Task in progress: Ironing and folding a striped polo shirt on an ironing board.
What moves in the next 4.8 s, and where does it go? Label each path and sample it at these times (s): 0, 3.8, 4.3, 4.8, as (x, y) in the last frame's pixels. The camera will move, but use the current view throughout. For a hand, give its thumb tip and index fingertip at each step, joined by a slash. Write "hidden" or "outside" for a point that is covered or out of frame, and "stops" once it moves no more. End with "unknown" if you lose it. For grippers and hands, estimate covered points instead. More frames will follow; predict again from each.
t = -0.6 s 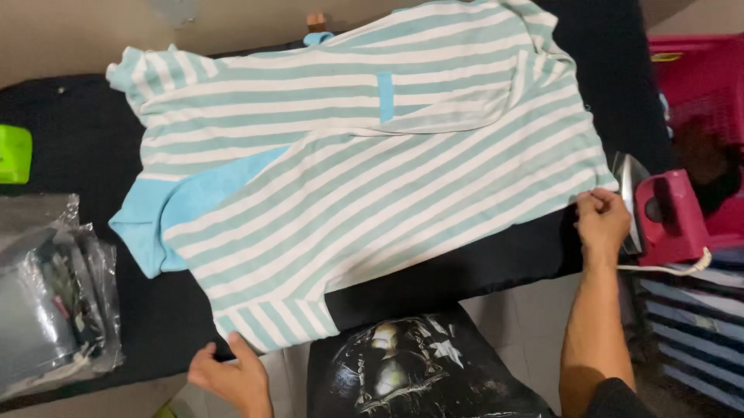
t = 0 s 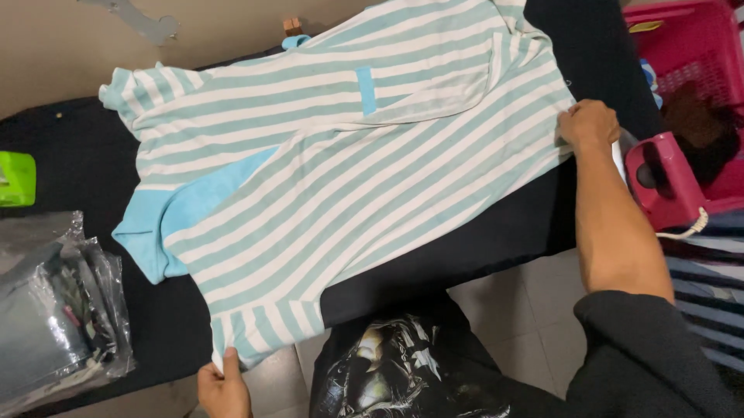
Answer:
teal and white striped shirt: (343, 157) (359, 185) (365, 187) (343, 187)
left hand: (233, 353)/(229, 368) (105, 223)/(92, 212) (110, 245)/(102, 241) (140, 263)/(136, 284)

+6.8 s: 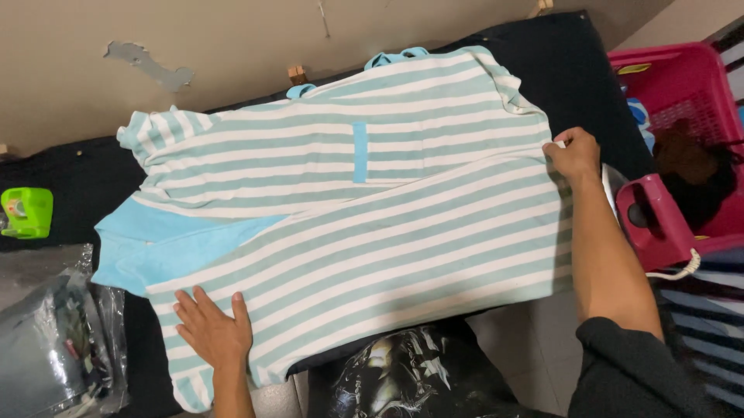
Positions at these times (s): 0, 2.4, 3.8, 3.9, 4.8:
pink clothes iron: (649, 221) (611, 216) (426, 236) (419, 235) (437, 226)
left hand: (238, 296)/(193, 289) (219, 314)/(169, 304) (313, 200)/(311, 190) (332, 188)/(332, 180) unknown
right hand: (546, 147)/(558, 143) (623, 200)/(633, 199) (423, 228)/(452, 227) (414, 232)/(443, 230) (428, 213)/(459, 219)

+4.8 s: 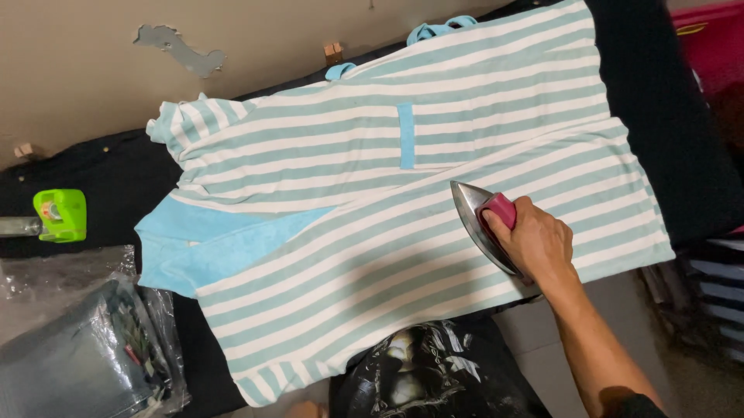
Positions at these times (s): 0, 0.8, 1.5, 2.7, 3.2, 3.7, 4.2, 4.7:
pink clothes iron: (494, 225) (549, 218) (611, 179) (500, 283) (494, 279) (662, 239) (608, 203) (615, 192)
right hand: (485, 213)/(516, 217) (554, 195)/(577, 212) (626, 155)/(644, 172) (493, 308)/(511, 286) (488, 278)/(517, 274) (662, 224)/(694, 241) (615, 182)/(646, 194) (622, 169)/(647, 176)

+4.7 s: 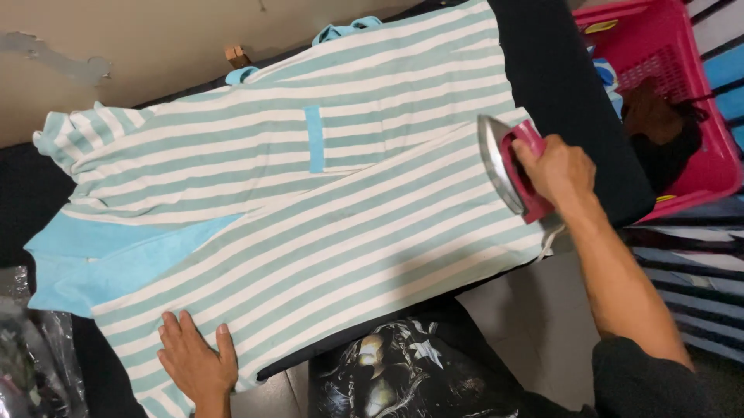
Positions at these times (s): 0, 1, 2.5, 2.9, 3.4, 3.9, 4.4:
pink clothes iron: (515, 167) (480, 241) (194, 340) (127, 349) (108, 351) (111, 350) (113, 355)
left hand: (224, 325)/(182, 311) (222, 321)/(179, 308) (166, 384)/(115, 383) (166, 386)/(115, 387) (83, 383)/(77, 381) (53, 272)/(61, 268) (94, 280)/(84, 283)
right hand: (515, 143)/(544, 148) (500, 253)/(505, 237) (205, 360)/(217, 326) (117, 369)/(156, 324) (99, 363)/(122, 322) (116, 364)/(129, 327) (117, 357)/(129, 326)

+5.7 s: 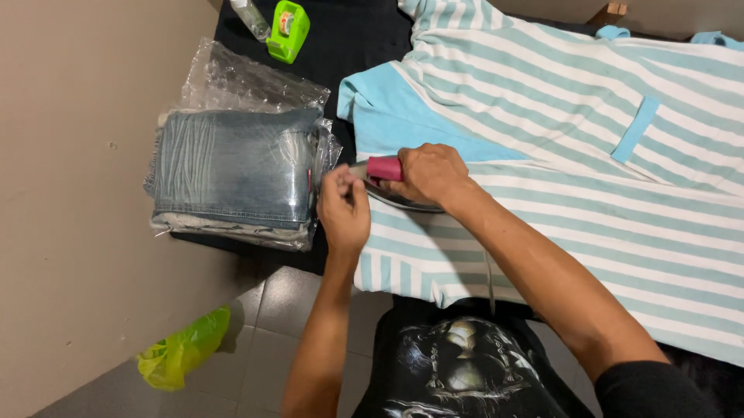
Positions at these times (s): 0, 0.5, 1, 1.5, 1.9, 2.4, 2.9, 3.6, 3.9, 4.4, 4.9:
pink clothes iron: (389, 176) (387, 214) (383, 228) (403, 250) (445, 270) (490, 298) (564, 241) (701, 271) outside outside outside
left hand: (359, 181)/(345, 166) (366, 258)/(354, 262) (360, 257)/(356, 261) (356, 258)/(353, 262) (356, 258)/(351, 263) (363, 256)/(346, 254) (411, 220)/(380, 186) (413, 221)/(382, 185) (410, 224)/(380, 188) (394, 220)/(363, 191) (402, 216)/(368, 193)
right hand: (382, 183)/(408, 164) (375, 223)/(408, 202) (374, 249)/(396, 217) (390, 259)/(418, 230) (429, 274)/(459, 255) (477, 301)/(494, 280) (531, 227)/(564, 233) (648, 252)/(675, 274) (707, 281)/(728, 308) outside outside

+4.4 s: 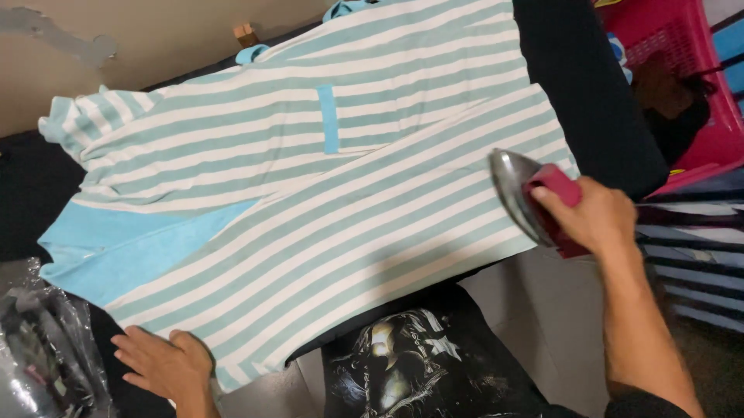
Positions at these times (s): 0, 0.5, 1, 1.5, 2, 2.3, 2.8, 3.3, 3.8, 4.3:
teal and white striped shirt: (316, 189) (316, 189) (316, 189) (316, 189) (324, 203) (319, 202) (307, 198) (313, 196) (321, 195) (319, 210)
pink clothes iron: (538, 202) (587, 160) (503, 173) (604, 140) (581, 134) (568, 130) (545, 124) (545, 124) hidden hidden
left hand: (182, 329)/(131, 327) (181, 323)/(134, 326) (190, 305)/(142, 313) (175, 321)/(135, 321) outside (236, 410)/(236, 405) (74, 339)/(54, 340) (135, 319)/(105, 331) (164, 333)/(171, 337) (133, 353)/(112, 377)
right hand: (536, 193)/(567, 200) (566, 144)/(605, 157) (482, 169)/(516, 166) (599, 126)/(653, 114) (565, 242)/(565, 226) (564, 227)/(558, 220) (567, 122)/(569, 122) (539, 172)/(569, 151) (545, 164)/(556, 168) (558, 182)/(565, 184)

